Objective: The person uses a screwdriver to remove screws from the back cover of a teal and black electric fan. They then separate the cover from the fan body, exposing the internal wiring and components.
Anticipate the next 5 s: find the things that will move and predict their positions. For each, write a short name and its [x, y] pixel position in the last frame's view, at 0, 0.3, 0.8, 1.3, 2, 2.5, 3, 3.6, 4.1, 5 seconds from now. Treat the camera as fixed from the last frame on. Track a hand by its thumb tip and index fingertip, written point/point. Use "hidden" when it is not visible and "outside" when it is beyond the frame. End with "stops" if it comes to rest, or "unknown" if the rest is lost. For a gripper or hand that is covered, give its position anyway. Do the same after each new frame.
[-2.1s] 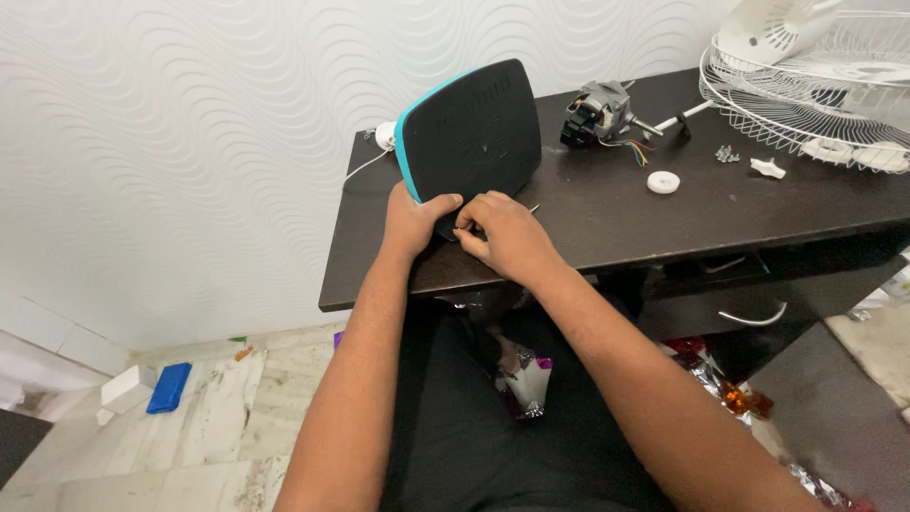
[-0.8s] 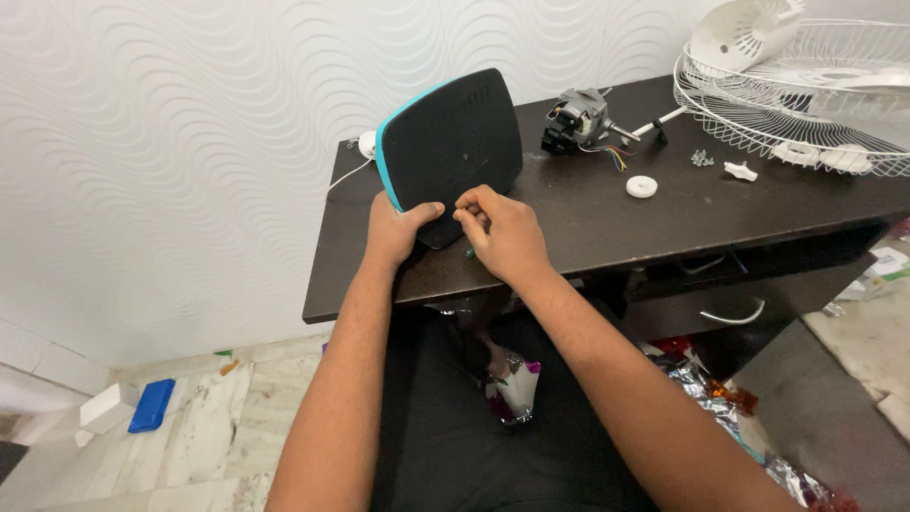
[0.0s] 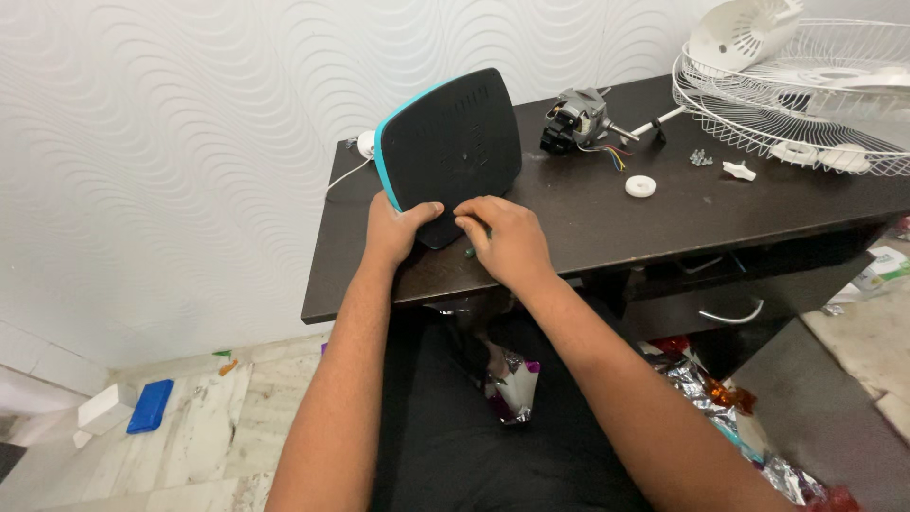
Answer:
small metal screw: [454, 215] [523, 239] [680, 212] [683, 220] [683, 216] [687, 188] [691, 168] hidden hidden hidden
left hand: [435, 208]/[431, 196] [434, 209]/[428, 195] [431, 207]/[425, 192] [430, 208]/[422, 193] [430, 211]/[424, 193] [429, 209]/[423, 194] [430, 210]/[423, 195] [432, 210]/[425, 195] [431, 209]/[424, 193] [416, 191]/[395, 174]
right hand: [459, 219]/[460, 211] [531, 247]/[531, 239] [682, 218]/[687, 211] [651, 262]/[680, 236] [649, 236]/[662, 239] [660, 208]/[668, 197] [672, 188]/[676, 183] [670, 196]/[683, 176] [676, 196]/[688, 179] [663, 199]/[686, 179]

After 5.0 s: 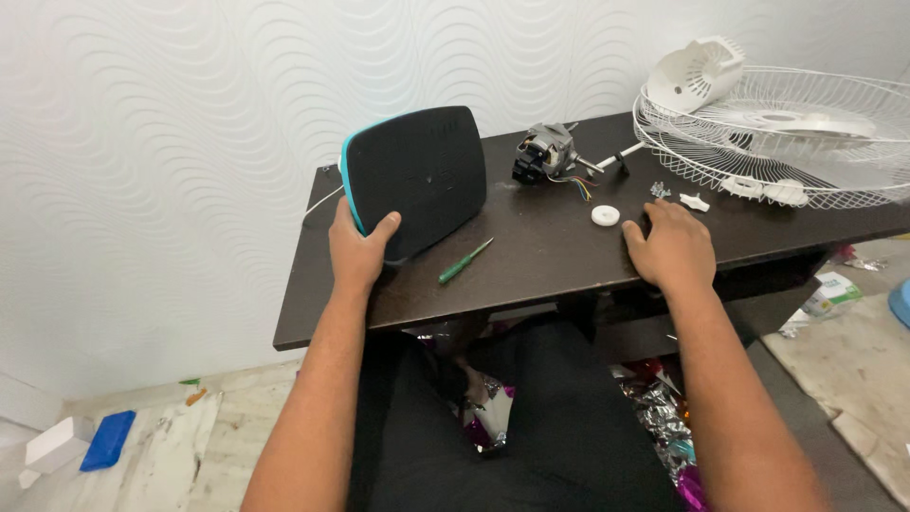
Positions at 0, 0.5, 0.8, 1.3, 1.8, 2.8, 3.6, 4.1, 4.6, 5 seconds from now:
black fan base cover: [417, 181] [424, 187] [438, 197] [437, 189] [441, 185] [445, 188] [457, 184] [455, 183] [452, 184] [444, 183]
teal fan base: [347, 178] [416, 122] [437, 129] [434, 124] [431, 118] [429, 123] [441, 119] [381, 152] [378, 153] [369, 146]
left hand: [393, 216]/[373, 199] [365, 202]/[365, 189] [381, 212]/[374, 199] [378, 216]/[358, 206] [373, 209]/[365, 209] [361, 208]/[364, 190] [381, 218]/[376, 179] [378, 214]/[374, 182] [377, 212]/[374, 187] [366, 212]/[369, 186]
right hand: [629, 225]/[651, 207] [557, 204]/[555, 199] [506, 171]/[520, 161] [507, 186]/[525, 186] [487, 212]/[520, 169] [485, 218]/[527, 169] [482, 213]/[535, 169] [482, 211]/[534, 168] [485, 209]/[530, 171] [489, 213]/[524, 172]

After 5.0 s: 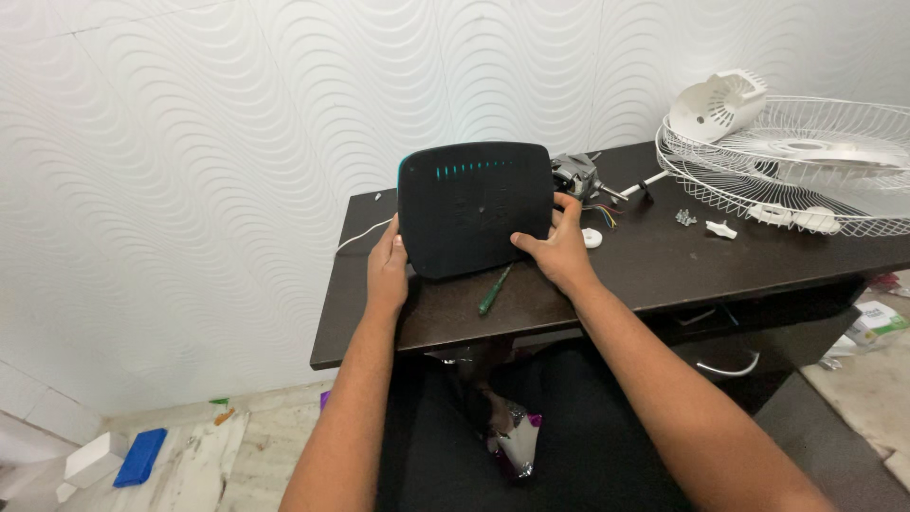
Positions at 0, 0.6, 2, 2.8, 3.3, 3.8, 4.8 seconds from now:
black fan base cover: [475, 208] [479, 209] [587, 148] [741, 139] stops
teal fan base: [402, 174] [460, 208] stops
green screwdriver: [495, 290] [495, 290] [495, 290] [495, 290] [495, 290] [486, 291] [539, 241]
left hand: [398, 235]/[401, 211] [393, 232]/[403, 213] [404, 230]/[398, 216] [399, 235]/[399, 227] [397, 231]/[397, 224] [391, 232]/[377, 221] [468, 240]/[454, 218]
right hand: [516, 236]/[550, 197] [514, 228]/[544, 197] [652, 199]/[644, 188] [716, 130]/[751, 140] [711, 137]/[766, 156] [501, 269]/[510, 263] [522, 242]/[540, 234]

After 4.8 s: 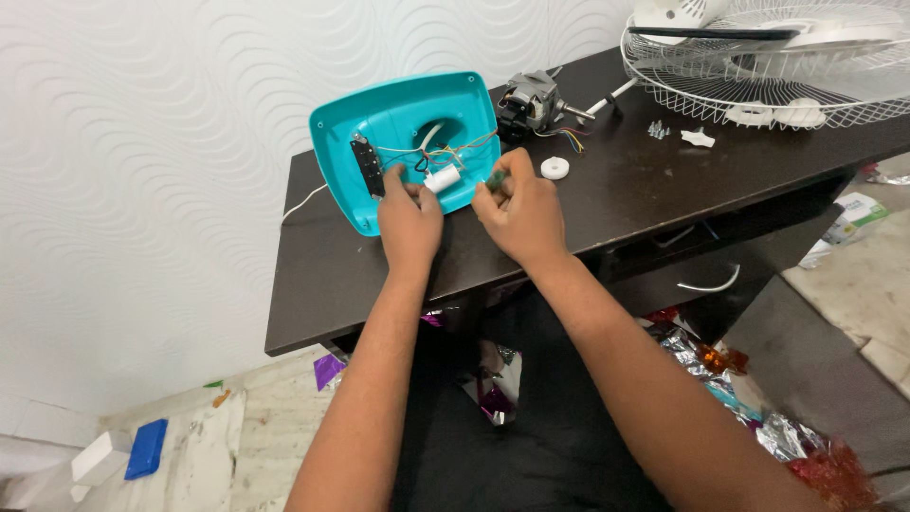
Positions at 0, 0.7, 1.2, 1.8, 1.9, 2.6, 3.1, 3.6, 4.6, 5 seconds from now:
green screwdriver: [496, 182] [473, 171] [463, 183] [462, 185] [463, 189] [460, 189] [453, 191] [454, 193] [444, 198] [446, 203]
left hand: [422, 190]/[403, 166] [416, 170]/[421, 155] [425, 167]/[427, 156] [418, 181]/[420, 161] [420, 182]/[421, 162] [417, 170]/[427, 165] [419, 170]/[428, 166] [421, 173]/[431, 167] [417, 169]/[427, 166] [416, 166]/[424, 166]
right hand: [478, 185]/[497, 173] [458, 164]/[459, 157] [447, 172]/[447, 162] [445, 184]/[446, 176] [446, 185]/[446, 177] [442, 187]/[443, 182] [432, 189]/[440, 185] [433, 189]/[444, 184] [422, 201]/[434, 191] [422, 206]/[426, 190]

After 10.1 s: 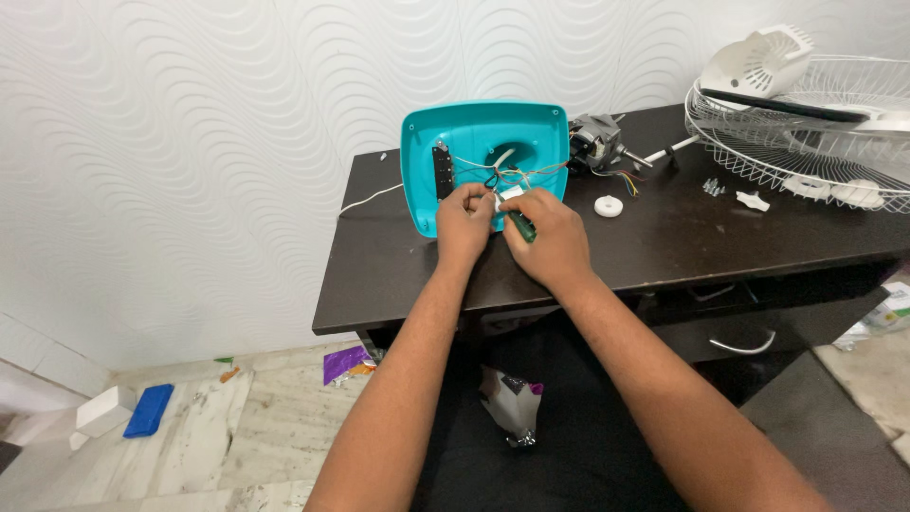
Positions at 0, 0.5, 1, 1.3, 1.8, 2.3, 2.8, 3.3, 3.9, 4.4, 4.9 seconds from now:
right hand: [506, 220]/[505, 206] [503, 219]/[505, 202] [507, 217]/[509, 202] [506, 212]/[512, 203] [503, 221]/[503, 210] [505, 219]/[511, 207] [505, 217]/[514, 210] [506, 213]/[513, 198] [505, 213]/[508, 205] [506, 200]/[509, 187] [509, 206]/[498, 188]

